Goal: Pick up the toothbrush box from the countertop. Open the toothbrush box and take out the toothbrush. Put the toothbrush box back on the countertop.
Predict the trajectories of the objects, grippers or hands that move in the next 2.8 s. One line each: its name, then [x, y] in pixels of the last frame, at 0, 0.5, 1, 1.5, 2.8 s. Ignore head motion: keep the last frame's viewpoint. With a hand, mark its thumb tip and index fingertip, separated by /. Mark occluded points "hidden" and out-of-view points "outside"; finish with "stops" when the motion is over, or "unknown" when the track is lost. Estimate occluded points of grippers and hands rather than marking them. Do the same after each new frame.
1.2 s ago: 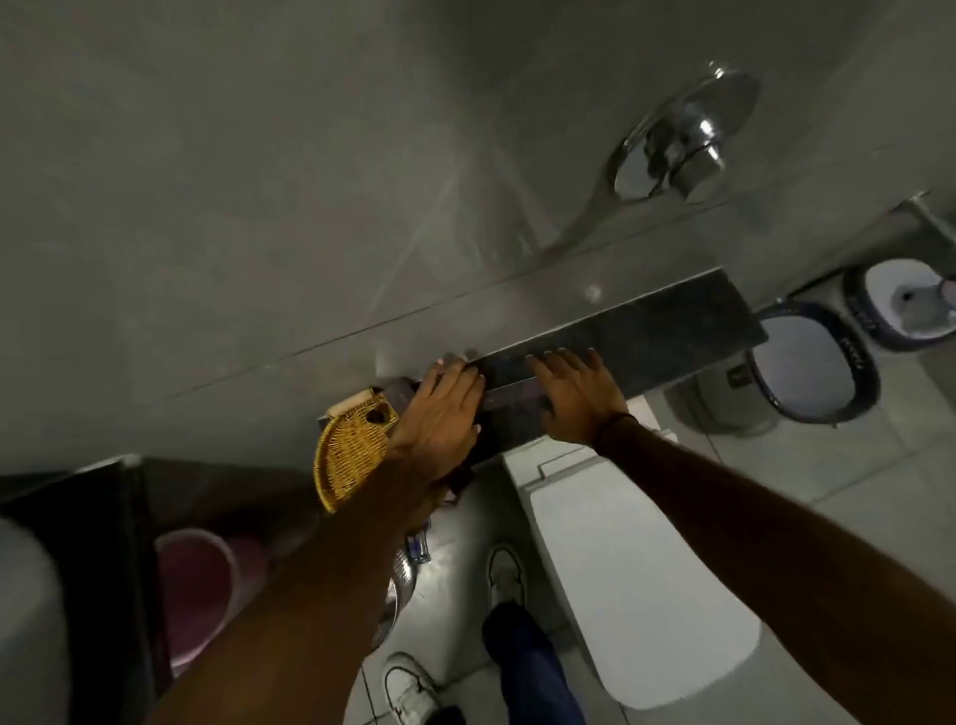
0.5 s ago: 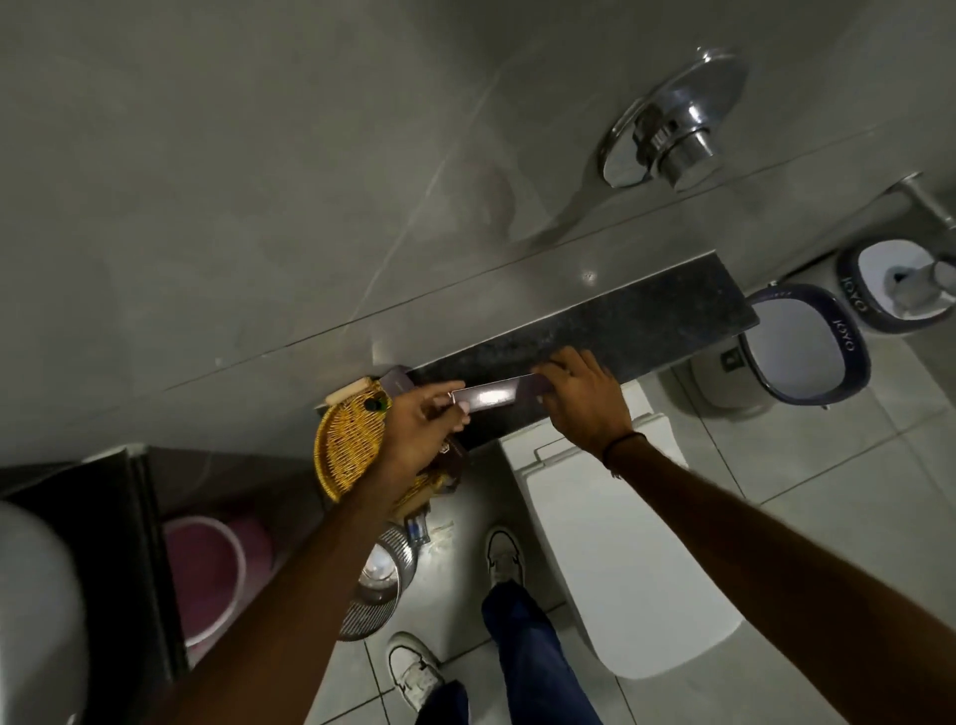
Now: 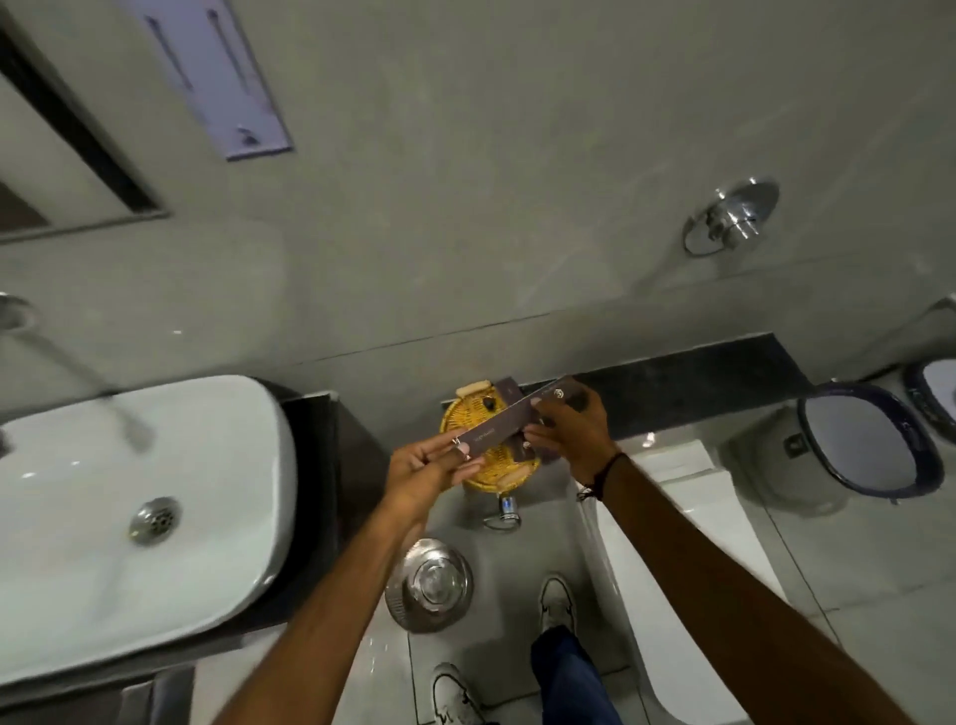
long brown toothbrush box: [511, 419] [394, 412] [299, 420] [465, 355] [401, 609]
white toothbrush: hidden hidden [367, 476] [350, 425] [456, 420]
small red and white toothpaste tube: hidden hidden hidden [347, 474] [428, 473]
left hand: [466, 452]/[464, 434] [384, 457]/[402, 451] [352, 457]/[379, 463] [321, 447]/[355, 470] [436, 443]/[429, 475]
right hand: [534, 403]/[558, 387] [396, 394]/[424, 309] [343, 371]/[374, 285] [497, 322]/[503, 315] [478, 389]/[484, 391]

